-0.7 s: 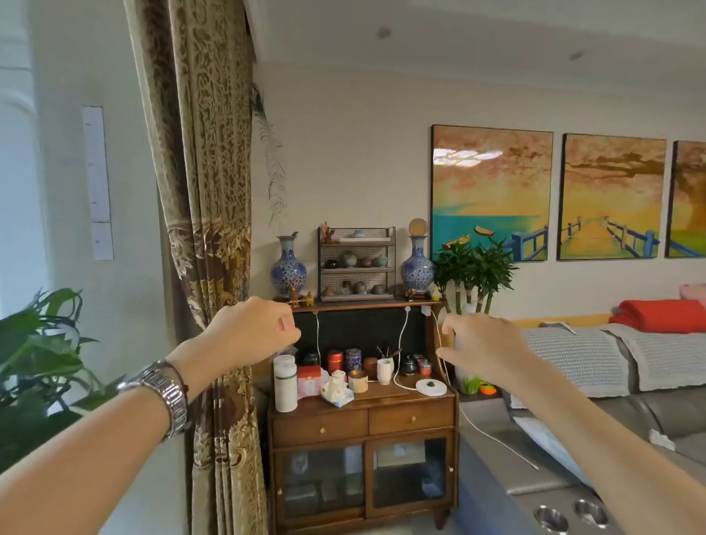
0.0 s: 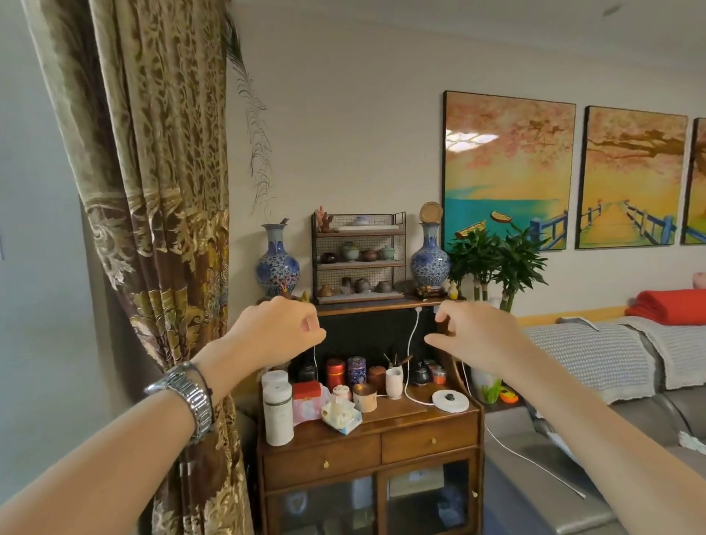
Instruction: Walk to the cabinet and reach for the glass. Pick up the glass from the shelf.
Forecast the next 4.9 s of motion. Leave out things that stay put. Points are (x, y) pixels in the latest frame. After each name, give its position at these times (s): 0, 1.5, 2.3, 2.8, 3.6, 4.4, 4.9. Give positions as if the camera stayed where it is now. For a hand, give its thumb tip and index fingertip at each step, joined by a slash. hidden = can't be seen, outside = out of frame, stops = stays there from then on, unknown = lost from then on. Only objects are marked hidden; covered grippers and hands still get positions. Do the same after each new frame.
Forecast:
left hand: (326, 327)/(318, 332) (339, 291)/(336, 294) (346, 296)/(342, 293) stops
right hand: (423, 330)/(433, 314) (359, 285)/(361, 280) (355, 290)/(351, 286) (355, 294)/(354, 292) (356, 290)/(356, 288) (356, 288)/(357, 292) (359, 289)/(361, 294)

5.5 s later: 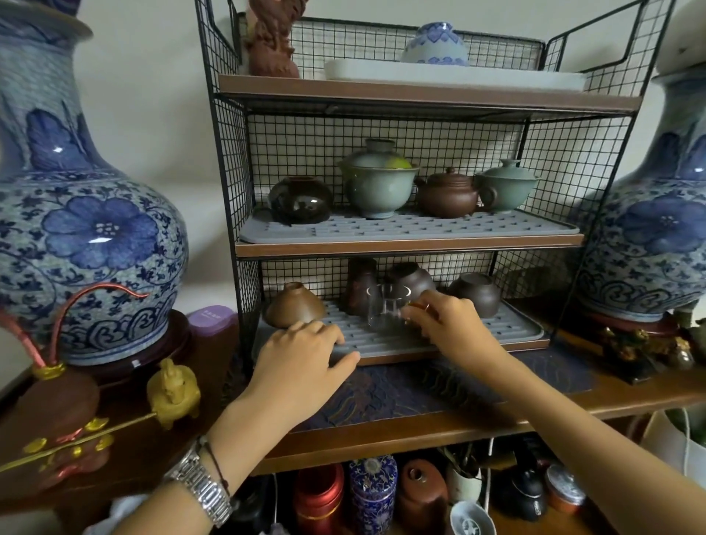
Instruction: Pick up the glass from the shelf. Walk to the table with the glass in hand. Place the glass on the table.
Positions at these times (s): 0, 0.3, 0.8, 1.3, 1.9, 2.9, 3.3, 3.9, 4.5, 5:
small clear glass cup with amber handle: (387, 307) (419, 311) outside hidden hidden hidden hidden hidden hidden hidden
left hand: (362, 345)/(347, 332) (363, 343)/(346, 334) (654, 410)/(603, 376) unknown
right hand: (404, 307)/(412, 317) (440, 316)/(451, 332) outside unknown

